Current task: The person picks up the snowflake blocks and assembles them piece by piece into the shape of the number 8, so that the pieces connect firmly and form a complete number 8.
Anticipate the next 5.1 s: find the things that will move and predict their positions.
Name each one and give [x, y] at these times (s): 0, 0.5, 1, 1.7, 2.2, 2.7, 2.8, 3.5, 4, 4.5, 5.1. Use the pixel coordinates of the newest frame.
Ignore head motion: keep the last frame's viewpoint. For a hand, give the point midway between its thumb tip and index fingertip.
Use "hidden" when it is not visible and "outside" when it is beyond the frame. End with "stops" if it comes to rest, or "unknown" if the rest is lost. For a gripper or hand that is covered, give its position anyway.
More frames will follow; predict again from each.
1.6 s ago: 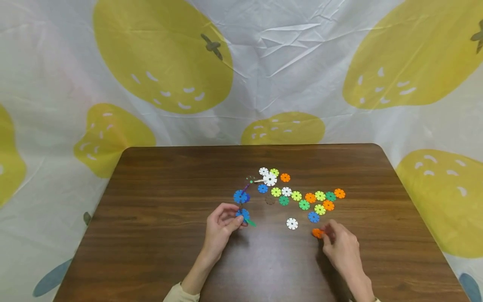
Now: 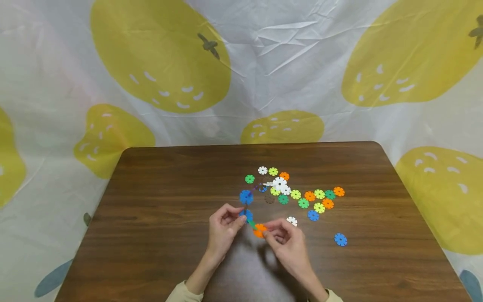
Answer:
multicolored chain of snowflake blocks: [246, 197] [248, 194] [240, 191] [239, 187] [243, 185] [251, 185] [249, 184] [252, 185] [250, 188] [253, 185] [237, 180]
orange snowflake block: [260, 230] [260, 226] [251, 225] [245, 222] [246, 220] [248, 221] [248, 220] [250, 220] [251, 223] [249, 220] [237, 213]
blue snowflake block: [340, 240] [340, 240] [340, 240] [341, 238] [334, 234] [306, 215] [302, 214] [265, 223] [259, 226] [256, 225] [245, 218]
left hand: [247, 211] [251, 218] [247, 218] [244, 215] [246, 217] [248, 216] [248, 215] [250, 215] [250, 219] [249, 217] [237, 210]
right hand: [265, 227] [265, 224] [282, 224] [339, 234] [334, 228] [308, 213] [303, 212] [270, 219] [263, 221] [260, 222] [298, 208]

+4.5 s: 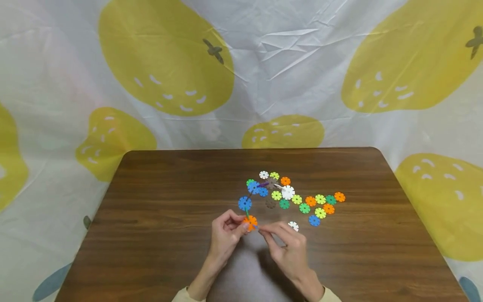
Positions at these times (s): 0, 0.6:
multicolored chain of snowflake blocks: [254, 188] [239, 183]
orange snowflake block: [250, 223] [238, 216]
blue snowflake block: [258, 227] [247, 220]
left hand: [250, 220] [238, 213]
right hand: [261, 225] [299, 212]

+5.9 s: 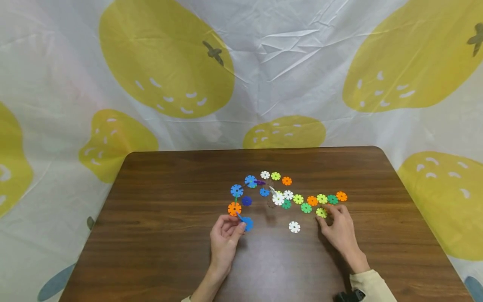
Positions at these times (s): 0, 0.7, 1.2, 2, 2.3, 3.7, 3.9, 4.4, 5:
yellow snowflake block: [321, 212] [311, 215] [276, 219] [259, 226] stops
right hand: [318, 209] [310, 212] [280, 216] [265, 223] [263, 226] [327, 191] [330, 198] [330, 207] [326, 209]

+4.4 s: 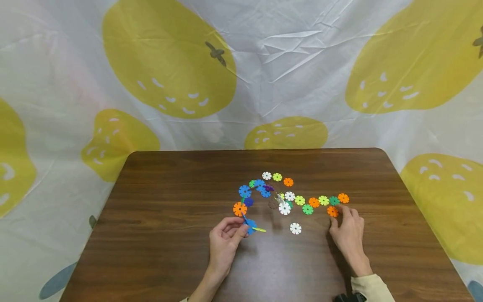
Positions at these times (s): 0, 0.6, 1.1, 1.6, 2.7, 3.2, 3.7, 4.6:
multicolored chain of snowflake blocks: [260, 185] [260, 185] [260, 185] [258, 183] [256, 181] [264, 180] [267, 185] [264, 193]
orange snowflake block: [240, 209] [241, 209] [240, 209] [239, 209] [237, 209] [240, 200] [243, 197] [235, 193]
blue snowflake block: [245, 219] [246, 219] [245, 219] [244, 219] [242, 219] [244, 209] [245, 207] [233, 201]
blue snowflake block: [251, 226] [252, 227] [251, 227] [249, 227] [248, 226] [247, 219] [245, 217] [231, 211]
yellow snowflake block: [260, 229] [261, 229] [260, 229] [258, 228] [258, 228] [256, 224] [253, 224] [237, 219]
orange snowflake block: [332, 211] [330, 215] [316, 222] [288, 229] [269, 230] [266, 227] [261, 229] [243, 227]
right hand: [332, 208] [327, 210] [315, 217] [289, 224] [270, 225] [268, 223] [266, 223] [303, 200]

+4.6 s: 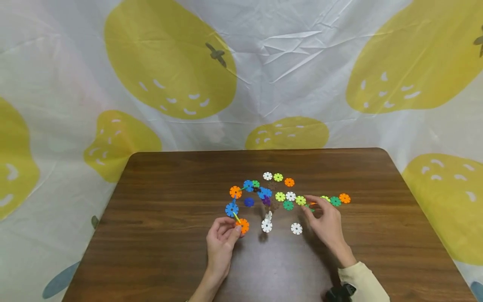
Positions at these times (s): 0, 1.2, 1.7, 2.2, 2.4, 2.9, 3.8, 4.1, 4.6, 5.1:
multicolored chain of snowflake blocks: [264, 193] [265, 193] [259, 188] [260, 189] [265, 191] [268, 194] [253, 185] [244, 181] stops
orange snowflake block: [235, 192] [236, 191] [232, 190] [234, 191] [239, 190] [241, 192] [225, 188] [216, 186] stops
blue snowflake block: [234, 200] [235, 199] [231, 198] [234, 199] [238, 200] [241, 201] [225, 197] [216, 195] stops
blue snowflake block: [232, 210] [233, 207] [230, 208] [233, 209] [236, 208] [239, 210] [224, 206] [215, 204] stops
yellow snowflake block: [237, 218] [238, 217] [237, 215] [240, 216] [242, 217] [245, 218] [231, 215] [221, 212] stops
orange snowflake block: [242, 226] [243, 224] [243, 223] [246, 224] [248, 225] [250, 227] [237, 222] [228, 219] stops
light green snowflake block: hidden [309, 214] [297, 215] [273, 224] [267, 227] [262, 228] [247, 222] [239, 219] stops
left hand: [241, 221] [241, 220] [243, 218] [245, 221] [248, 221] [250, 223] [237, 218] [228, 216] stops
right hand: [303, 200] [305, 209] [296, 210] [276, 222] [271, 225] [266, 225] [284, 213] [305, 197] [317, 194] [322, 199]

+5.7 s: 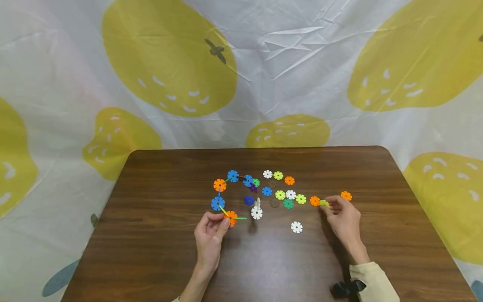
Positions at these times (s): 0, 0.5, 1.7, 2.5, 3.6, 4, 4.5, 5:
multicolored chain of snowflake blocks: [248, 180] [254, 178] [258, 181] [266, 187] [263, 187] [263, 188] [260, 186] [260, 186]
orange snowflake block: [220, 185] [223, 184] [229, 185] [237, 189] [235, 178] stops
blue snowflake block: [219, 194] [222, 194] [228, 194] [236, 199] [231, 186] [230, 186] stops
blue snowflake block: [218, 203] [220, 203] [226, 204] [232, 208] [225, 193] stops
yellow snowflake block: [224, 211] [227, 211] [231, 212] [237, 217] [227, 203] stops
orange snowflake block: [231, 218] [233, 218] [237, 220] [243, 225] [230, 213] [228, 213] stops
light green snowflake block: [241, 218] [244, 219] [247, 221] [253, 226] [238, 218] stops
yellow snowflake block: [324, 203] [289, 212] [259, 224] [261, 226] [248, 222] stops
left hand: [230, 215] [233, 215] [237, 216] [243, 222] [246, 218] [245, 218] stops
right hand: [322, 201] [291, 208] [262, 218] [264, 220] [274, 212] [298, 202] [299, 217] [299, 224]

